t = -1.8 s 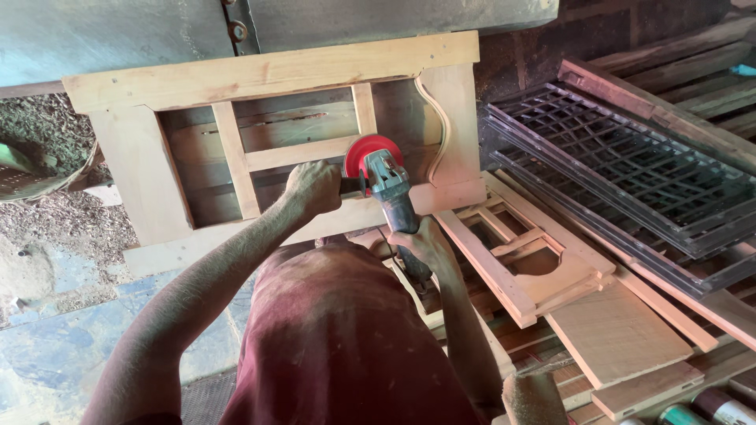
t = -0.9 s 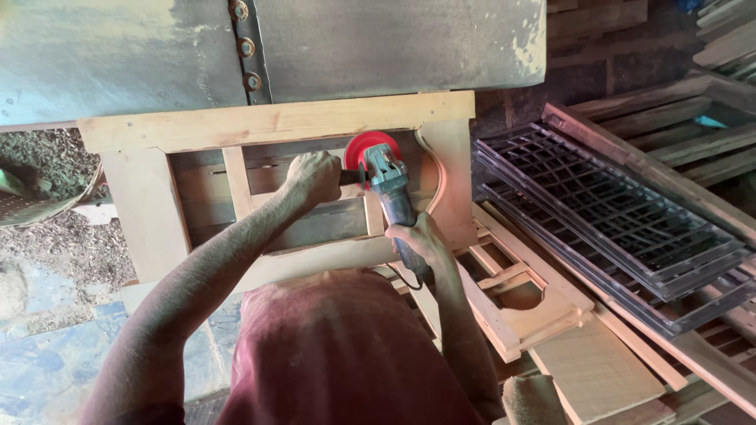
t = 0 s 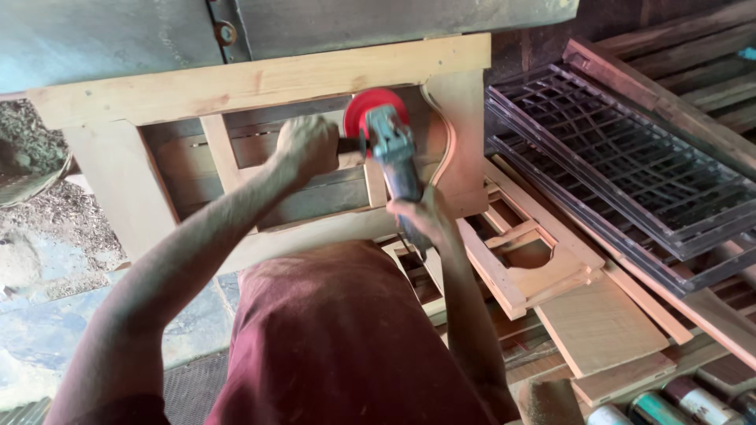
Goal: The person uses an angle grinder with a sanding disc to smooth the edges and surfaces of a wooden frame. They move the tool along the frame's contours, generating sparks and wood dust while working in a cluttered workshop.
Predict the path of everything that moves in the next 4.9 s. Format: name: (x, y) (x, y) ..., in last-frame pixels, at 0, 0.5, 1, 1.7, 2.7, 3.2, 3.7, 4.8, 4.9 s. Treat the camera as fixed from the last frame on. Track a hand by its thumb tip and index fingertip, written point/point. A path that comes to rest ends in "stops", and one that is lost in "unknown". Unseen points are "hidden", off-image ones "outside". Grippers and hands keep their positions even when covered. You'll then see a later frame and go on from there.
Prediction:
angle grinder with red sanding disc: (393, 150) (389, 136) (395, 197) (396, 204) (396, 181) (402, 226) (419, 264) (405, 245) (405, 244)
left hand: (328, 149)/(325, 146) (324, 135)/(317, 133) (333, 190)/(329, 188) (333, 197)/(331, 197) (327, 179)/(326, 175) (339, 222)/(334, 220) (362, 265)/(361, 257) (353, 246)/(345, 237) (349, 244)/(346, 237)
right hand: (391, 208)/(394, 198) (386, 195)/(389, 187) (395, 245)/(399, 236) (393, 252)/(398, 245) (394, 232)/(400, 229) (402, 274)/(409, 263) (419, 310)/(424, 301) (403, 290)/(409, 281) (404, 290)/(408, 281)

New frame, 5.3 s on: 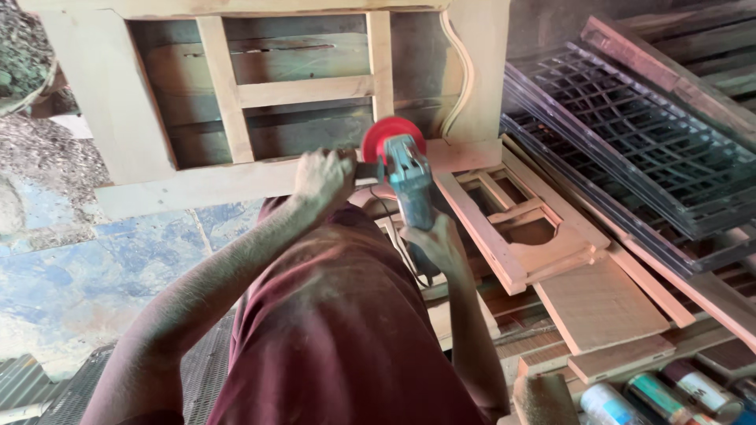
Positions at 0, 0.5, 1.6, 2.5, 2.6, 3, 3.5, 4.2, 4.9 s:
angle grinder with red sanding disc: (409, 179) (413, 187) (406, 167) (405, 119) (402, 108) (392, 90) (390, 124) (399, 80) (397, 49)
left hand: (347, 172)/(343, 169) (349, 178)/(343, 178) (341, 162)/(341, 163) (337, 113)/(335, 114) (335, 105)/(333, 106) (323, 86)/(320, 89) (321, 116)/(318, 121) (330, 77)/(325, 82) (324, 47)/(319, 49)
right hand: (405, 232)/(412, 225) (410, 235)/(415, 226) (404, 216)/(411, 213) (401, 169)/(406, 169) (399, 160)/(404, 161) (390, 143)/(395, 145) (385, 169)/(391, 169) (407, 108)/(402, 136) (408, 77)/(404, 108)

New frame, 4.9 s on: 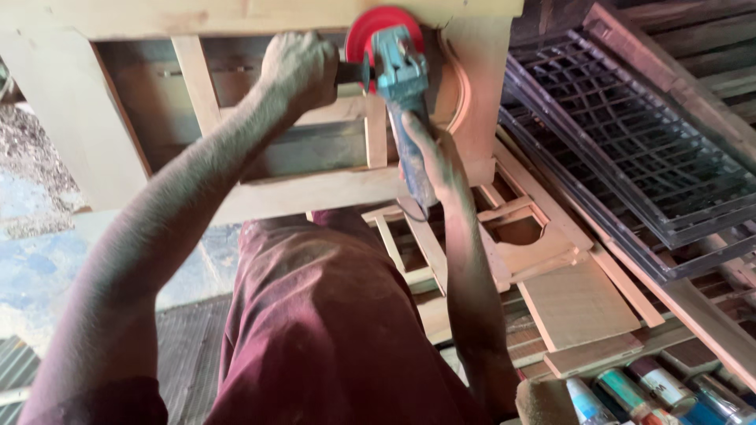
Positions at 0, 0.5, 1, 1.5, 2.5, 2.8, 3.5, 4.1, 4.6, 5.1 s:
angle grinder with red sanding disc: (403, 91) (405, 210) (413, 124) (407, 205) (402, 174) (358, 171) (300, 176) (333, 174) (298, 174) (357, 178)
left hand: (327, 80)/(321, 80) (339, 194)/(335, 197) (337, 108)/(329, 106) (341, 194)/(336, 193) (335, 157)/(335, 155) (289, 166)/(289, 165) (240, 179)/(238, 187) (261, 176)/(261, 175) (226, 178)/(226, 182) (287, 171)/(286, 177)
right hand: (412, 128)/(406, 149) (409, 232)/(403, 245) (420, 158)/(412, 177) (412, 234)/(406, 243) (407, 205)/(402, 223) (362, 201)/(364, 215) (305, 206)/(326, 223) (338, 200)/(347, 215) (303, 204)/(324, 222) (358, 201)/(363, 220)

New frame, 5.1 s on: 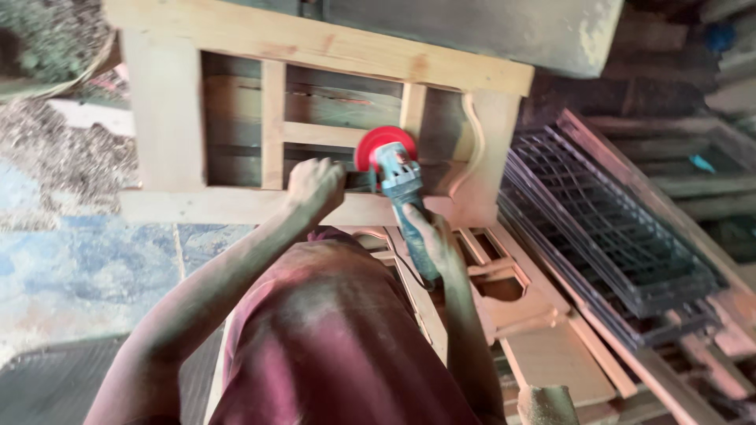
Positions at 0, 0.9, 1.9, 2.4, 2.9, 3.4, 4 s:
angle grinder with red sanding disc: (403, 189) (435, 202) (433, 190) (310, 164) (441, 181) (318, 159) (431, 190)
left hand: (337, 175)/(333, 181) (371, 190)/(370, 194) (373, 178)/(370, 184) (244, 172)/(240, 179) (376, 168)/(374, 170) (248, 170)/(242, 178) (369, 176)/(365, 179)
right hand: (408, 205)/(403, 227) (439, 221)/(430, 235) (440, 208)/(431, 224) (327, 188)/(339, 205) (446, 205)/(436, 222) (330, 186)/(347, 202) (440, 210)/(432, 225)

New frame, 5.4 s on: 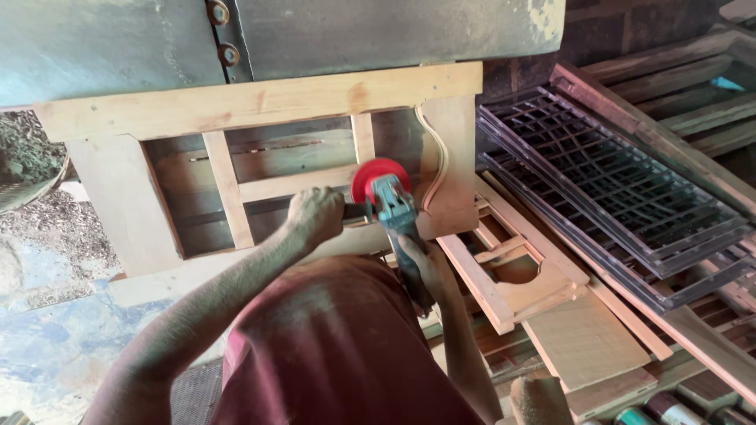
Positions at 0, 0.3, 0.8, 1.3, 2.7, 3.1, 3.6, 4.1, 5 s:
angle grinder with red sanding disc: (396, 218) (390, 166) (398, 221) (395, 236) (395, 267) (401, 257) (383, 213) (287, 227) (235, 203)
left hand: (332, 211)/(330, 210) (319, 160)/(318, 157) (332, 215)/(332, 213) (328, 229)/(325, 227) (336, 267)/(332, 261) (338, 254)/(337, 250) (313, 211)/(313, 206) (224, 238)/(221, 239) (171, 203)/(169, 202)
right hand: (403, 239)/(398, 241) (398, 190)/(394, 212) (406, 245)/(400, 261) (404, 265)/(399, 272) (404, 292)/(402, 301) (409, 282)/(403, 288) (392, 244)/(390, 257) (297, 260)/(318, 274) (232, 237)/(255, 256)

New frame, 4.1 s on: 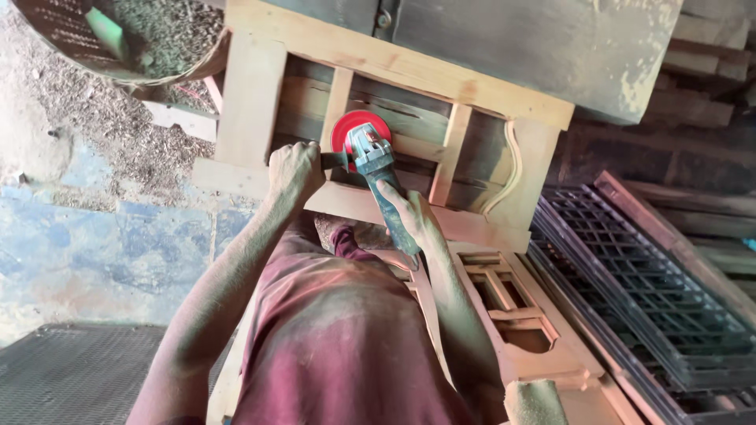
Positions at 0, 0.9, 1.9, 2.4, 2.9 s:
angle grinder with red sanding disc: (376, 164) (344, 126) (334, 211) (342, 189) (389, 188)
left hand: (314, 160)/(310, 161) (285, 114)/(282, 114) (271, 199)/(271, 196) (285, 172)/(280, 172) (332, 173)/(330, 173)
right hand: (383, 188)/(387, 215) (343, 144)/(344, 176) (332, 239)/(336, 259) (337, 210)/(341, 234) (388, 207)/(385, 231)

